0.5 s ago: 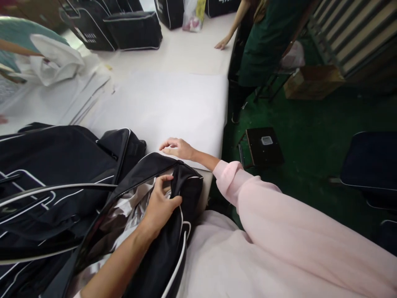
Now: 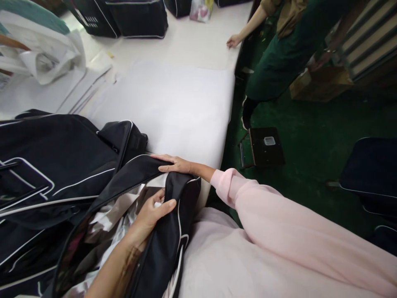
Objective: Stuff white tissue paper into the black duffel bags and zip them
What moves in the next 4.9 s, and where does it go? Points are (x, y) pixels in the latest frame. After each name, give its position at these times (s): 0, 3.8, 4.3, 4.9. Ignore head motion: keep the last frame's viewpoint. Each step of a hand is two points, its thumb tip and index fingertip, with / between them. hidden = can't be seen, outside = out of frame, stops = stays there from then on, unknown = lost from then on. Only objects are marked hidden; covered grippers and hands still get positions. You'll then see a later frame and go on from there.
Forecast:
black duffel bag with white piping: (129, 236) (120, 294) outside outside
left hand: (180, 199)/(179, 189) outside outside outside
right hand: (158, 170)/(151, 157) outside outside outside

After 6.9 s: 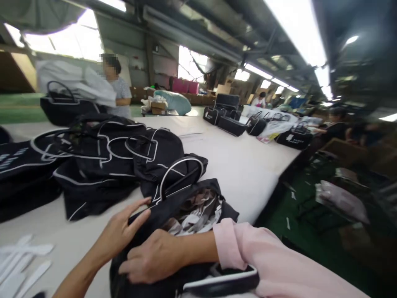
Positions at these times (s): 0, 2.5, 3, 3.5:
black duffel bag with white piping: (177, 244) (177, 227) (176, 236) (177, 231)
left hand: (147, 214)/(150, 201) (156, 207)/(154, 210) (168, 201)/(164, 212) (162, 203)/(161, 205)
right hand: (131, 272)/(136, 269) (205, 180)/(194, 189) (203, 195)/(198, 208) (204, 194)/(194, 197)

